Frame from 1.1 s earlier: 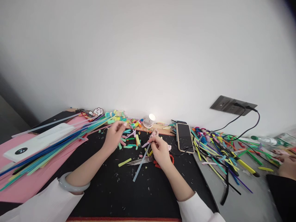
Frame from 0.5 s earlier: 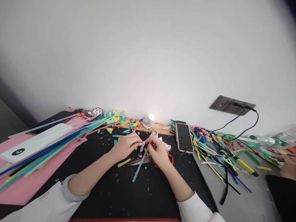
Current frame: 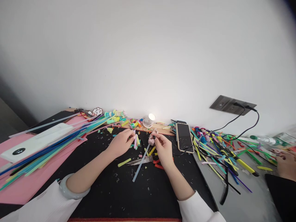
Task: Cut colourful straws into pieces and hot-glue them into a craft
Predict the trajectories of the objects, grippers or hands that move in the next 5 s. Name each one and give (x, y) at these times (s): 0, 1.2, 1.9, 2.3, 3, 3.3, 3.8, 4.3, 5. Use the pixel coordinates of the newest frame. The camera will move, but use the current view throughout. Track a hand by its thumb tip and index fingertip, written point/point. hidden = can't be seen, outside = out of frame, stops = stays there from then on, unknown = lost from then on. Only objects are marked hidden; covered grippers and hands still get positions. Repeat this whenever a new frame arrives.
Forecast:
short folded lilac pipe cleaner: (136, 143) (137, 149) (134, 152) stops
bent lilac pipe cleaner: (134, 131) (134, 131) (134, 131) (134, 132) (136, 130) (140, 135) (139, 138) (143, 140) (143, 138)
left hand: (134, 136)/(132, 141) (133, 140)/(132, 145) (131, 130)/(125, 128) (133, 136)/(137, 137) (132, 132)/(134, 131) (136, 137)/(137, 136) (136, 139)/(137, 138) (138, 141)/(141, 139) (139, 138)/(139, 145)
right hand: (154, 138)/(152, 136) (143, 150)/(136, 151) (144, 150)/(136, 150) (142, 150)/(135, 151) (143, 149)/(137, 152) (143, 149)/(137, 152) (145, 147)/(140, 148) (150, 141)/(147, 140) (150, 141)/(149, 133)

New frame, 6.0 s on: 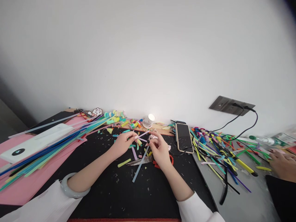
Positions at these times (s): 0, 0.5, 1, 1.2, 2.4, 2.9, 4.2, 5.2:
bent lilac pipe cleaner: (143, 137) (143, 137) (142, 134) (139, 131) (138, 130) (138, 130) (137, 129) (137, 128)
left hand: (138, 136)/(137, 143) (140, 139)/(139, 145) (137, 136)/(137, 141) (134, 133)/(135, 136) (132, 132)/(132, 137) (133, 133)/(133, 139) (132, 132)/(131, 137) (131, 131)/(131, 136)
right hand: (150, 141)/(150, 133) (152, 140)/(152, 132) (156, 139)/(157, 130) (157, 144)/(159, 135) (149, 143)/(147, 137) (149, 143)/(147, 138) (151, 142)/(150, 141) (152, 141)/(152, 145)

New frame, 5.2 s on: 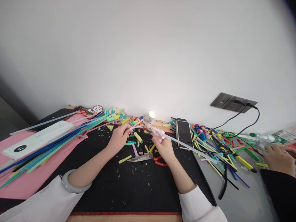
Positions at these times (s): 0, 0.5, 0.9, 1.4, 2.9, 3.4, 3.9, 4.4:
right hand: (153, 138)/(153, 142) (153, 138)/(153, 141) (155, 135)/(154, 136) (152, 138)/(150, 137) (153, 137)/(153, 142) (155, 135)/(153, 135) (151, 139)/(148, 134) (153, 137)/(151, 135)

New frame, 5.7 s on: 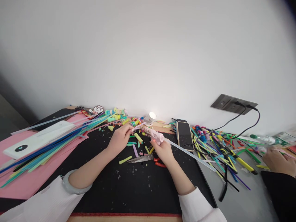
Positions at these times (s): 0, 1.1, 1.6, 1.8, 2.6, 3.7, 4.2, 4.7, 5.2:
bent lilac pipe cleaner: (138, 127) (137, 126) (140, 127) (143, 132) (144, 138) (143, 140) stops
left hand: (131, 129)/(133, 133) (131, 128)/(132, 132) (133, 130)/(133, 134) (137, 132)/(136, 138) (141, 137)/(141, 142) (141, 140)/(143, 140) (142, 141)/(143, 141) stops
right hand: (152, 139)/(148, 136) (157, 139)/(158, 135) (157, 140)/(160, 132) (155, 138)/(155, 127) (151, 138)/(147, 137) (148, 140)/(144, 140) stops

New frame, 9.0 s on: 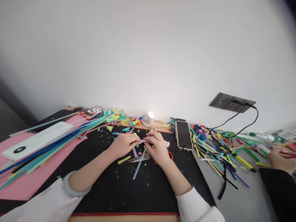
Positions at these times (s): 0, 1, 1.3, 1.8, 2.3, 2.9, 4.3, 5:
bent lilac pipe cleaner: (142, 141) (142, 140) (143, 140) (143, 140) (143, 139) (142, 142) (143, 140) (130, 132)
left hand: (140, 140)/(141, 143) (139, 140)/(141, 143) (138, 139)/(140, 141) (139, 140)/(140, 142) (138, 138)/(139, 141) (140, 141)/(141, 144) (138, 139)/(139, 143) (128, 130)/(129, 132)
right hand: (146, 141)/(143, 140) (146, 141)/(143, 141) (148, 139)/(145, 140) (148, 140)/(145, 141) (150, 138)/(147, 141) (147, 141)/(144, 144) (149, 140)/(146, 141) (156, 136)/(156, 142)

